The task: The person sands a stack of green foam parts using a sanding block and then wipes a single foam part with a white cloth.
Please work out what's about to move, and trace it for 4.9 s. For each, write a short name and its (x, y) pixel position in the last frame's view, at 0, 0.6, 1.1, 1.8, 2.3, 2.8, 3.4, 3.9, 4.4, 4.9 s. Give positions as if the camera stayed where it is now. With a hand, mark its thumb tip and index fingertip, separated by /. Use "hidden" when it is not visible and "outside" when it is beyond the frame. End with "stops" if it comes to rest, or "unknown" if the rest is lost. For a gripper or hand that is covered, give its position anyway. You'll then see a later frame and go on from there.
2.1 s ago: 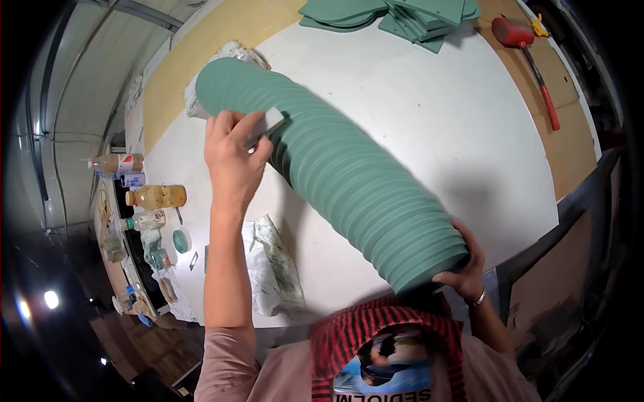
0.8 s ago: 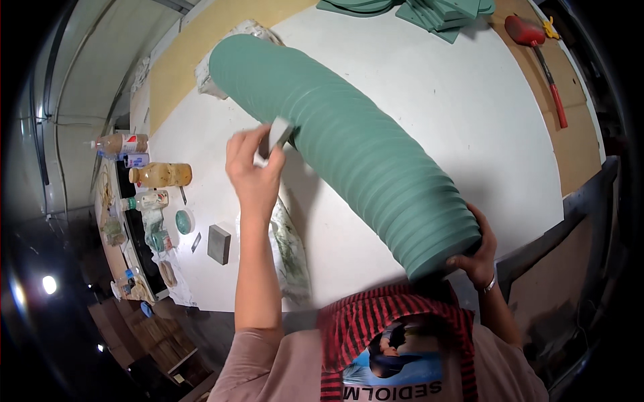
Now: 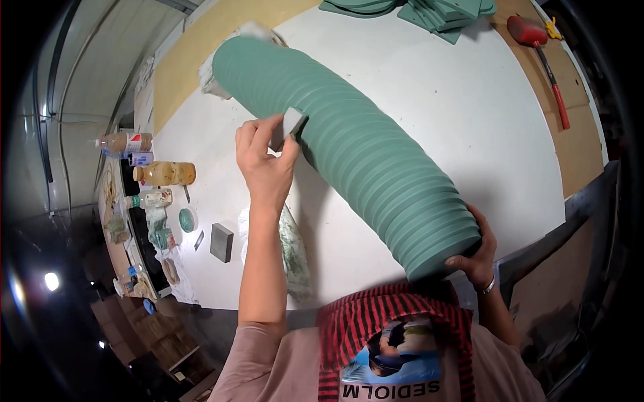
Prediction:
gray sanding block: (290, 124) (290, 121) (333, 97) (285, 156) (300, 140) (302, 161) (314, 179) (307, 166) (281, 127) (281, 144)
long stack of green foam parts: (356, 147) (357, 146) (358, 148) (357, 147) (359, 141) (359, 143) (360, 144) (357, 140) (353, 132) (353, 129)
left hand: (289, 138)/(283, 119) (284, 132)/(280, 113) (323, 109)/(327, 88) (284, 168)/(277, 153) (298, 161)/(289, 144) (304, 171)/(296, 158) (311, 189)/(306, 172) (300, 181)/(297, 160) (285, 138)/(276, 132) (282, 147)/(276, 143)

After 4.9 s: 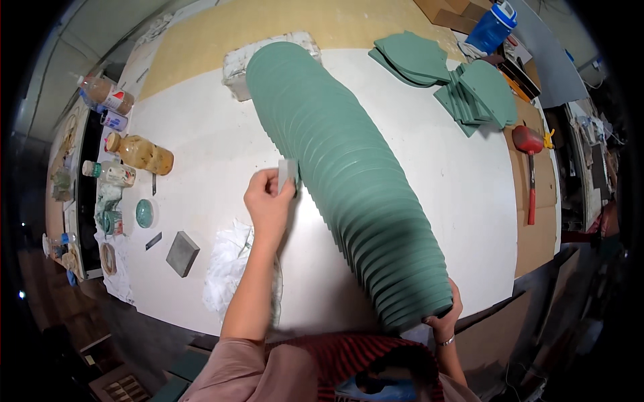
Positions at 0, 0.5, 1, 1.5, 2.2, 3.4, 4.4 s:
gray sanding block: (288, 174) (280, 105) (315, 83) (312, 85) (263, 124) (294, 56) (282, 58)
left hand: (289, 178)/(282, 171) (274, 113)/(278, 93) (300, 90)/(308, 74) (298, 94)/(307, 77) (260, 129)/(261, 113) (286, 60)/(287, 46) (274, 66)/(280, 49)

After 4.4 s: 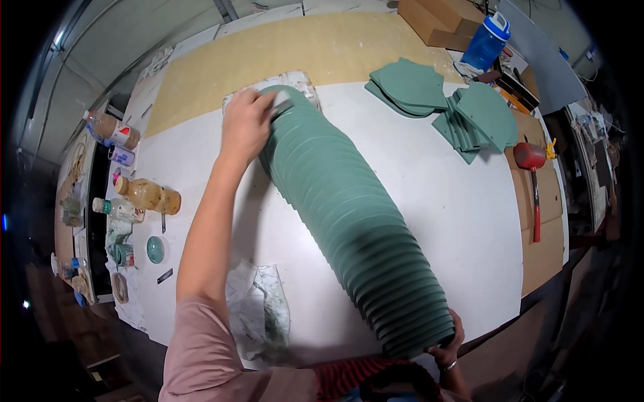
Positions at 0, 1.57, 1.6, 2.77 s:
gray sanding block: (280, 103) (264, 90) (268, 88) (259, 164)
long stack of green foam parts: (348, 208) (346, 205) (346, 205) (360, 201)
left hand: (273, 111)/(277, 93) (247, 93)/(256, 79) (249, 91)/(258, 77) (250, 168)/(245, 164)

